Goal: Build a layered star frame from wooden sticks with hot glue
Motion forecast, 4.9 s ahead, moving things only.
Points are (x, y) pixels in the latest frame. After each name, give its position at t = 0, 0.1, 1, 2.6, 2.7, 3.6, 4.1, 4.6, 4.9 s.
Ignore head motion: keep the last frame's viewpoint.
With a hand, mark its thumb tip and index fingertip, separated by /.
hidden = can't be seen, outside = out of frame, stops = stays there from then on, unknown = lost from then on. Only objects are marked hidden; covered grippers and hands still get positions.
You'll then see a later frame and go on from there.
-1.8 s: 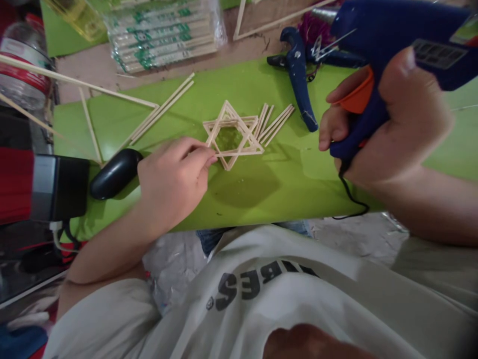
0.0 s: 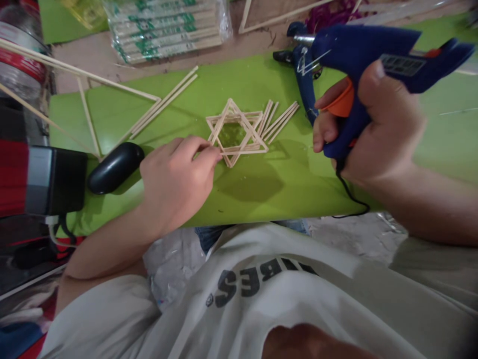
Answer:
blue hot glue gun: (372, 57) (367, 59) (340, 80) (328, 136) (326, 134) (324, 124) (322, 123) (307, 133) (305, 138)
left hand: (210, 156)/(216, 161) (209, 156)/(215, 159) (209, 158)/(217, 160) (210, 155)/(215, 143) (212, 153)/(215, 147) (220, 125)/(230, 109) (219, 140)/(229, 109) (218, 145)/(230, 109) (216, 140)/(236, 110)
right hand: (370, 63)/(328, 106) (360, 64)/(327, 109) (326, 86)/(314, 116) (301, 161)/(294, 152) (300, 161)/(292, 152) (299, 146)/(295, 155) (294, 146)/(291, 152) (289, 155)/(273, 150) (288, 153)/(269, 156)

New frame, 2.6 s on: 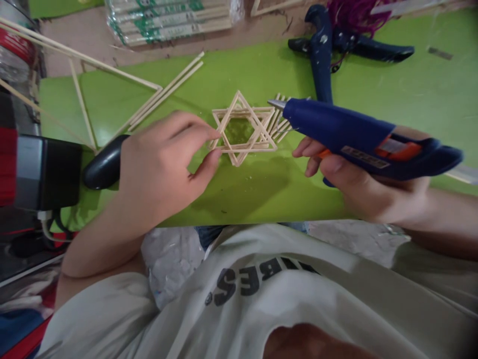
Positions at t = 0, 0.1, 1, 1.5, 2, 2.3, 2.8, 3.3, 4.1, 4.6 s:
blue hot glue gun: (353, 138) (350, 136) (349, 124) (346, 123) (327, 133) (323, 138) (328, 139) (305, 179) (297, 192) (297, 191)
left hand: (214, 152)/(220, 140) (217, 151)/(220, 143) (226, 120)/(238, 102) (224, 136)/(237, 102) (223, 142)/(238, 102) (221, 135)/(244, 104) (219, 139)/(238, 103) (227, 159)/(237, 91) (230, 158)/(241, 133) (232, 168)/(243, 137)
right hand: (318, 164)/(310, 154) (317, 164)/(307, 153) (318, 148)/(309, 156) (311, 147)/(304, 153) (303, 157)/(285, 150) (302, 154)/(279, 156) (302, 164)/(295, 161) (294, 192)/(290, 180) (290, 205)/(296, 189) (291, 204)/(293, 189)

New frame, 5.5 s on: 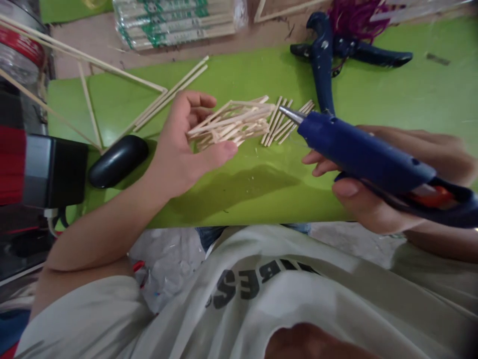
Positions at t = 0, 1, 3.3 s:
blue hot glue gun: (377, 165) (356, 182) hidden
layered wooden stick star frame: (233, 123) (257, 135) (253, 135)
left hand: (232, 157)/(216, 110) (244, 178)/(236, 125) (254, 190)/(226, 120)
right hand: (322, 184)/(322, 168) (310, 199)/(309, 192) unknown

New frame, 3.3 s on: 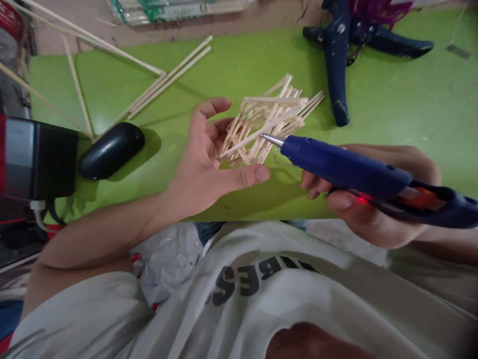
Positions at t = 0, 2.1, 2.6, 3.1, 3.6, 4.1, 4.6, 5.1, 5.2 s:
blue hot glue gun: hidden hidden hidden outside (425, 88) outside (444, 90) (408, 83) (410, 80)
layered wooden stick star frame: (261, 125) (269, 138) (268, 141) (271, 140) (275, 140) (298, 130) (288, 136) (280, 137) (280, 139)
left hand: (260, 185)/(232, 107) (259, 191)/(251, 120) (260, 187)/(252, 115) (244, 168)/(249, 119) (237, 143)/(246, 130) (218, 195)/(244, 95) (266, 181)/(246, 106) (265, 161)/(247, 132) (266, 161)/(246, 134)

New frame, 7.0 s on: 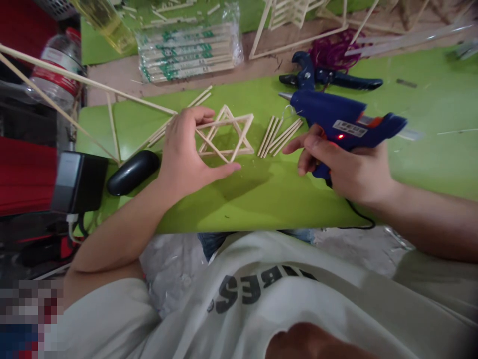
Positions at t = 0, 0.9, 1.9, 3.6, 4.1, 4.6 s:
blue hot glue gun: (340, 120) (308, 130) (374, 93) (403, 144) stops
layered wooden stick star frame: (225, 136) (222, 117) (212, 86) (229, 117) (248, 114) (245, 68)
left hand: (241, 170)/(215, 117) (228, 146)/(215, 120) (210, 121)/(197, 102) (233, 159)/(207, 100) (154, 90)/(149, 78) (218, 132)/(213, 113)
right hand: (301, 138)/(305, 146) (278, 154)/(301, 145) (360, 127)/(383, 113) (239, 132)/(254, 133) (268, 112)/(278, 130) (272, 80)/(275, 106)

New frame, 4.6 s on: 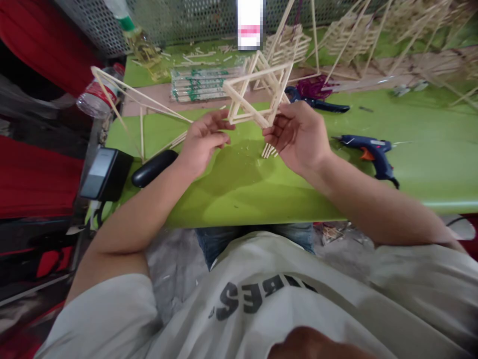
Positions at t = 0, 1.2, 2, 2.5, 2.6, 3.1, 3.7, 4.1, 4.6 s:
layered wooden stick star frame: (258, 91) (298, 77) (295, 71) (285, 78) (283, 81) (264, 99) (257, 107) stops
left hand: (235, 134)/(230, 122) (218, 119)/(210, 113) (250, 159)/(254, 150) (245, 135)/(243, 105) (248, 119)/(245, 101) (249, 130)/(244, 124) (237, 114)/(235, 113) (242, 121)/(235, 114) (236, 117)/(235, 115)
right hand: (276, 98)/(278, 115) (309, 86)/(304, 95) (314, 73)/(309, 97) (314, 78)/(300, 105) (309, 85)/(297, 106) (280, 113)/(277, 118) (274, 117)/(271, 122) (271, 120)/(273, 119) (277, 114)/(272, 113)

